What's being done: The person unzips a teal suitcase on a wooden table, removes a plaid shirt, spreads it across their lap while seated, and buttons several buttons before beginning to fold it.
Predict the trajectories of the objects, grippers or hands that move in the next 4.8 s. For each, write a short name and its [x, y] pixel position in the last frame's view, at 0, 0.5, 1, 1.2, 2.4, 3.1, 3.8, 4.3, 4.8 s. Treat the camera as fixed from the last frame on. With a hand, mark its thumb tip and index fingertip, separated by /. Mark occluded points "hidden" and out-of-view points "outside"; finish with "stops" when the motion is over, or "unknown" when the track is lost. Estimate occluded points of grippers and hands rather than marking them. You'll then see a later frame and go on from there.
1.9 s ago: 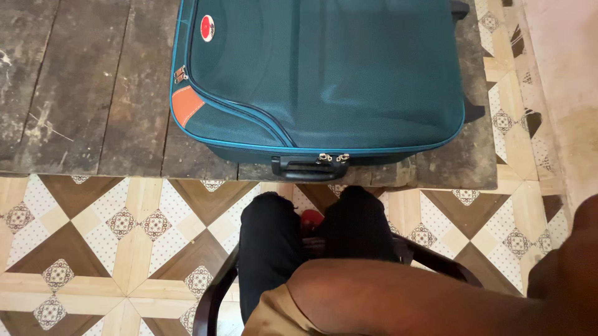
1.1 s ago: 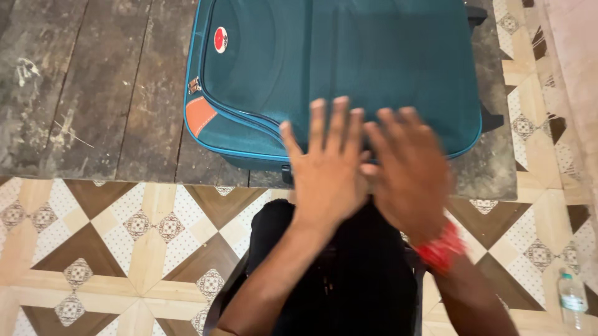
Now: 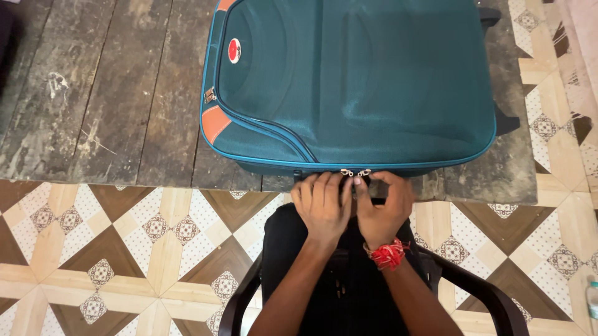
teal suitcase: [349, 82] [345, 80] [352, 80] [354, 83] [358, 81] [355, 80] [369, 83] [360, 94] [351, 98]
left hand: [350, 179]/[341, 173] [343, 176]/[338, 166] [354, 175]/[352, 161] [395, 176]/[396, 143] [412, 166]/[406, 138] [405, 169]/[403, 143] [350, 184]/[340, 174] [345, 178]/[340, 186] [289, 177]/[284, 192]
right hand: [357, 178]/[375, 176] [359, 176]/[366, 178] [418, 174]/[422, 179] [443, 175]/[450, 176] outside outside [358, 169]/[363, 140] [365, 172]/[362, 147] [359, 172]/[357, 148]

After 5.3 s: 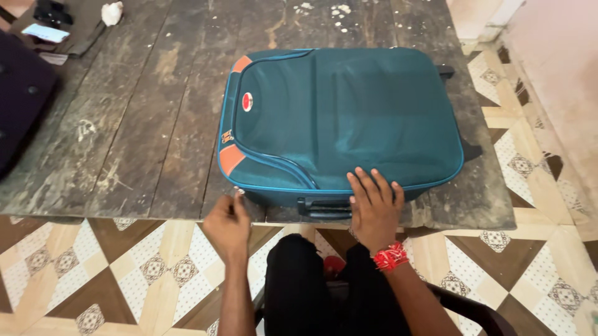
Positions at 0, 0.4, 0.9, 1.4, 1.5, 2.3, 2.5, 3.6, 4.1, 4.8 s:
teal suitcase: [340, 127] [337, 127] [340, 126] [345, 132] [349, 130] [354, 139] [343, 134] [356, 153] [358, 165] [353, 160]
left hand: [238, 195]/[236, 209] [220, 187]/[217, 198] [211, 177]/[205, 186] [214, 124]/[208, 126] [219, 107]/[212, 108] [260, 44]/[259, 41] [252, 60]/[251, 52] [224, 173]/[225, 157] [184, 168]/[196, 128] [258, 102]/[226, 77]

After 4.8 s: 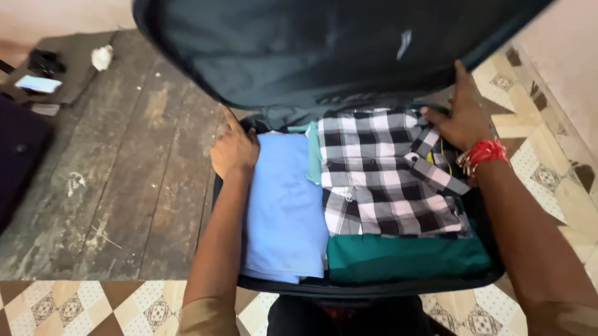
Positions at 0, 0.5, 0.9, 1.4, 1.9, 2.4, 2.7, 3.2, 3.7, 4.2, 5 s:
teal suitcase: [360, 187] [354, 189] [353, 190] [353, 189] [359, 188] [356, 208] [357, 205] [347, 167] [349, 153] [354, 147] [370, 153]
black and white plaid shirt: [392, 173] [392, 173] [392, 173] [392, 173] [392, 173] [392, 173] [392, 173] [392, 173] [392, 173] [377, 111] [375, 126]
left hand: [254, 131]/[219, 107] [253, 129]/[236, 114] [254, 129]/[239, 120] [254, 128]/[239, 120] [256, 153]/[229, 128] [245, 217]/[226, 196] [234, 214]/[227, 200] [230, 181]/[228, 170] [234, 165]/[230, 152] [346, 166]/[361, 133] [369, 168]/[373, 159]
right hand: [425, 109]/[462, 65] [421, 116]/[443, 80] [422, 115]/[436, 94] [421, 115]/[435, 95] [432, 152]/[447, 119] [454, 228]/[448, 222] [469, 224]/[457, 232] [457, 186]/[445, 198] [451, 173]/[441, 186] [444, 166]/[438, 179] [412, 182]/[417, 180]

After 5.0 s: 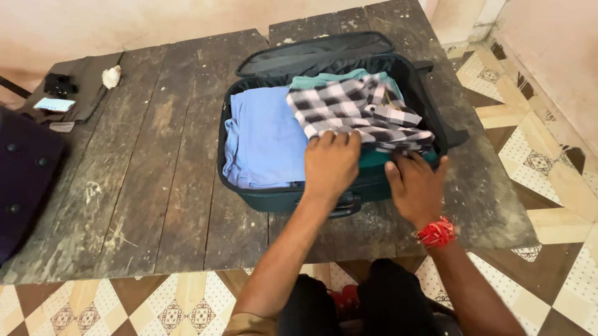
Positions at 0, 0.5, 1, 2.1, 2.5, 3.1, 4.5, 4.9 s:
teal suitcase: [332, 127] [332, 127] [338, 125] [327, 122] [329, 118] [325, 178] stops
black and white plaid shirt: [360, 116] [387, 177] [387, 186] [373, 174] [374, 170] [363, 192] [348, 278] [344, 273]
left hand: [350, 150]/[353, 142] [415, 250]/[413, 233] [333, 182]/[304, 161] [330, 177]/[303, 157] [324, 173]/[306, 153] [305, 201]/[294, 186] [302, 258]/[290, 248] [295, 259]/[292, 253]
right hand: [394, 162]/[400, 161] [415, 198]/[418, 174] [413, 195]/[415, 175] [398, 181]/[400, 164] [396, 182]/[399, 164] [407, 204]/[406, 187] [397, 245]/[400, 240] [397, 246]/[397, 239]

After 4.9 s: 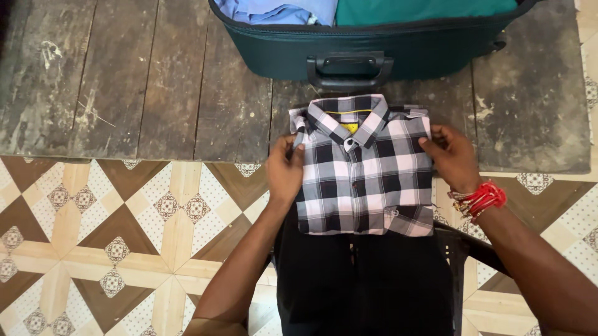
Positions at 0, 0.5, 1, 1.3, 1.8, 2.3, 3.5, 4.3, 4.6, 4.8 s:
black and white plaid shirt: [363, 168] [362, 163] [364, 149] [368, 147] [375, 158] [374, 163] [362, 214] [366, 213] [363, 206] [364, 206]
left hand: [300, 146]/[297, 140] [296, 140]/[282, 128] [310, 123]/[293, 109] [310, 124]/[281, 101] [299, 185]/[295, 137] [301, 162]/[296, 120] [286, 322]/[287, 319] [305, 185]/[321, 148] [315, 174]/[327, 134] [307, 168]/[327, 137]
right hand: [420, 141]/[420, 133] [421, 129]/[417, 121] [413, 121]/[408, 111] [423, 116]/[417, 109] [457, 164]/[446, 145] [441, 148]/[431, 130] [475, 300]/[462, 286] [404, 181]/[400, 141] [404, 175]/[389, 136] [410, 171]/[391, 139]

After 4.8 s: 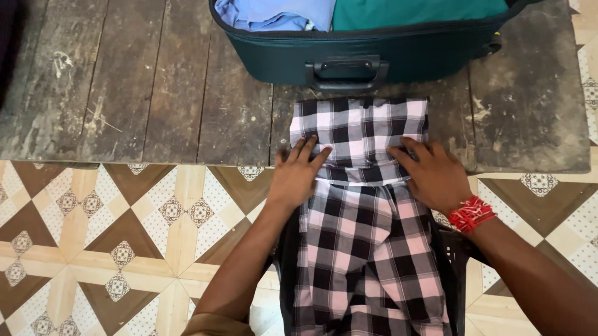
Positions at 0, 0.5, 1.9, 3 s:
black and white plaid shirt: [365, 217] [363, 219] [362, 215] [355, 135]
left hand: [309, 178]/[328, 147] [305, 171]/[317, 149] [319, 165]/[333, 150] outside
right hand: [412, 181]/[391, 149] [419, 175]/[396, 147] [415, 159]/[404, 132] outside

